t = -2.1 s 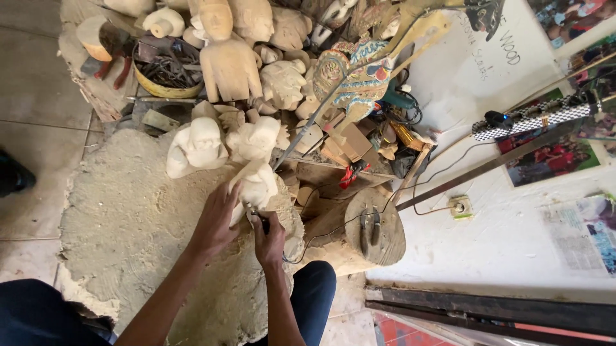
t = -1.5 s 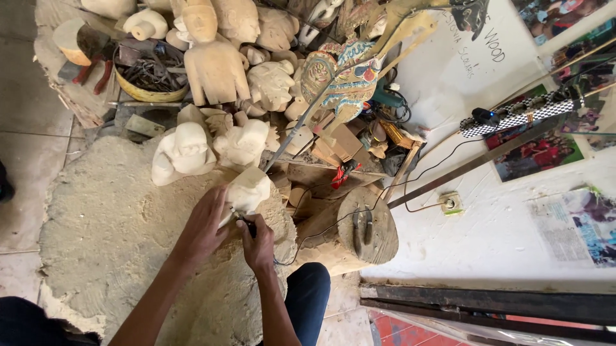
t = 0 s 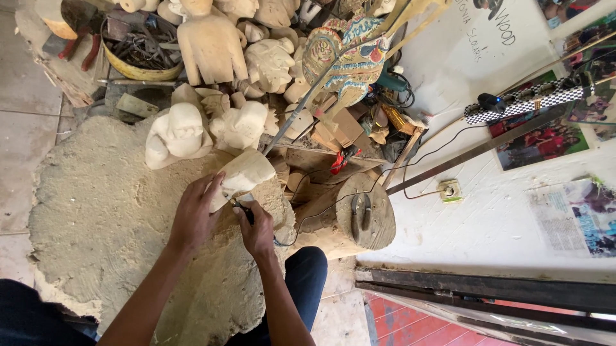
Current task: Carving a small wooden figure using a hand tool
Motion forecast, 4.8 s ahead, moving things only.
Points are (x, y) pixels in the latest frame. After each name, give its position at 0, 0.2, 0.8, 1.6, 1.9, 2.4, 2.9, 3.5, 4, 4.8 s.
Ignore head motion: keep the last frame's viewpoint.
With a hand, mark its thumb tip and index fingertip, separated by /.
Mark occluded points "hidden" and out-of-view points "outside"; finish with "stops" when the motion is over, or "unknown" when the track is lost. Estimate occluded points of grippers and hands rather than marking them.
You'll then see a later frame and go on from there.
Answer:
small pale wooden figure: (242, 176) (241, 175) (243, 175) (242, 174) (243, 173) (243, 175) (242, 174) (243, 175) (230, 175) (241, 191)
black corded pen-shaped carving tool: (246, 211) (248, 211) (248, 211) (250, 210) (249, 213) (247, 215) (251, 212) (249, 216) (259, 212) (267, 207)
left hand: (220, 205)/(223, 174) (222, 205)/(222, 173) (225, 208)/(226, 176) (221, 204)/(224, 174) (223, 202)/(224, 173) (224, 205)/(224, 173) (223, 206)/(222, 172) (229, 204)/(221, 175) (247, 196)/(235, 149) (253, 205)/(241, 164)
right hand: (234, 208)/(239, 210) (235, 209)/(241, 209) (237, 208)/(242, 209) (241, 205)/(244, 207) (237, 210)/(243, 210) (235, 210)/(238, 210) (239, 206)/(244, 206) (238, 212)/(243, 213) (251, 206)/(253, 207) (261, 199)/(261, 197)

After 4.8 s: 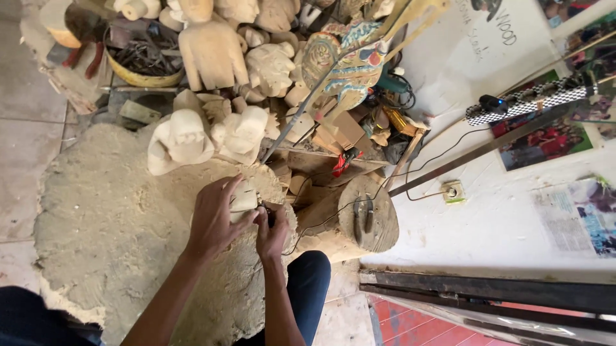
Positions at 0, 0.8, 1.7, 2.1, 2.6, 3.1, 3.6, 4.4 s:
small pale wooden figure: (242, 200) (228, 182) (229, 191) stops
black corded pen-shaped carving tool: (269, 215) (258, 202) (258, 201) (258, 198) (257, 200) (258, 198) (256, 199) (254, 204)
left hand: (254, 213)/(241, 173) (232, 197)/(224, 150) (241, 199)/(241, 162) stops
right hand: (262, 208)/(262, 205) (252, 196)/(251, 193) (256, 195)/(253, 193) (258, 194)/(254, 193) (257, 196)/(253, 194) (257, 194)/(254, 191) (256, 195)/(254, 190) (252, 200)/(251, 197)

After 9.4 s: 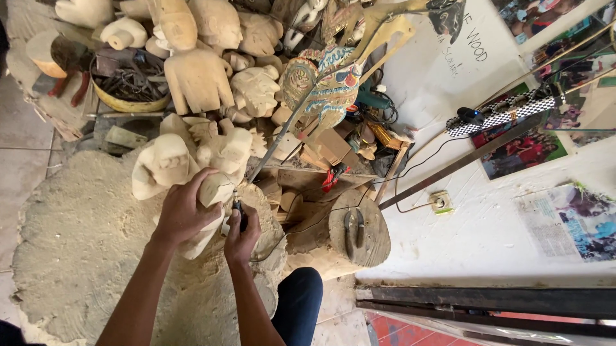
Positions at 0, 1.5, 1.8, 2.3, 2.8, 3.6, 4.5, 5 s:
small pale wooden figure: (211, 200) (212, 201) (212, 202) (211, 204) (214, 207) (217, 210) stops
left hand: (221, 209)/(219, 166) (222, 212)/(220, 172) (222, 213)/(220, 174) (222, 213)/(220, 173) (223, 216)/(226, 175) (223, 225)/(220, 192) (222, 228)/(217, 193) (211, 188)/(223, 186)
right hand: (238, 210)/(237, 205) (241, 211)/(239, 203) (241, 210)/(239, 205) (240, 212)/(237, 207) (243, 213)/(238, 208) (239, 216)/(233, 215) stops

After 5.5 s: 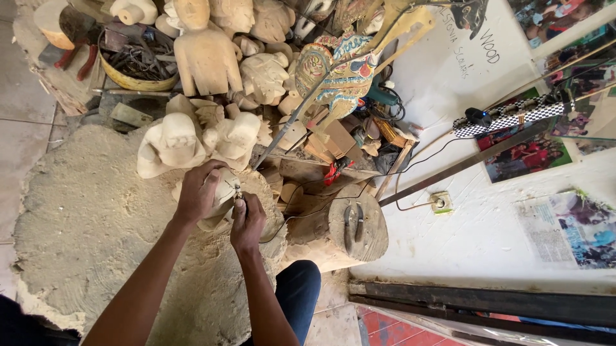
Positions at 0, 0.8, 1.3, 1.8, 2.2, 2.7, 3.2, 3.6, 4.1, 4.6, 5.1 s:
right hand: (243, 199)/(234, 198) (241, 201)/(234, 198) (245, 198)/(236, 196) (234, 209)/(230, 203) (249, 209)/(249, 203) (247, 205)/(248, 199) (240, 209)/(242, 201) (240, 208)/(241, 201) (239, 208)/(240, 200) (246, 203)/(246, 198) (237, 209)/(239, 203)

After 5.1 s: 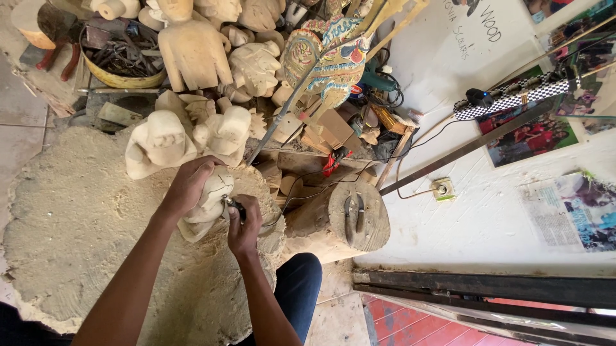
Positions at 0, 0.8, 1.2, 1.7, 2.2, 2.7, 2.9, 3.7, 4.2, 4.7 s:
small pale wooden figure: (211, 200) (209, 181) (214, 192) (204, 195) (216, 184) (206, 190) (210, 192) (220, 180) (225, 178) (226, 179)
black corded pen-shaped carving tool: (238, 209) (246, 201) (245, 199) (255, 203) (242, 204) (235, 206) (236, 207) (232, 216) stops
left hand: (211, 167)/(227, 169) (184, 156)/(197, 152) (222, 222)/(223, 166) (206, 214)/(205, 176) (209, 214)/(194, 184) (200, 228)/(188, 182) (203, 226)/(196, 195) (214, 230)/(203, 178) (216, 223)/(209, 176) (217, 225)/(210, 178)
right hand: (232, 206)/(233, 200) (227, 205)/(239, 180) (229, 208)/(234, 180) (247, 204)/(261, 185) (235, 203)/(237, 195) (227, 207)/(229, 197) (227, 207)/(229, 198) (221, 215)/(225, 206) (217, 214)/(221, 210) (221, 215)/(224, 212)

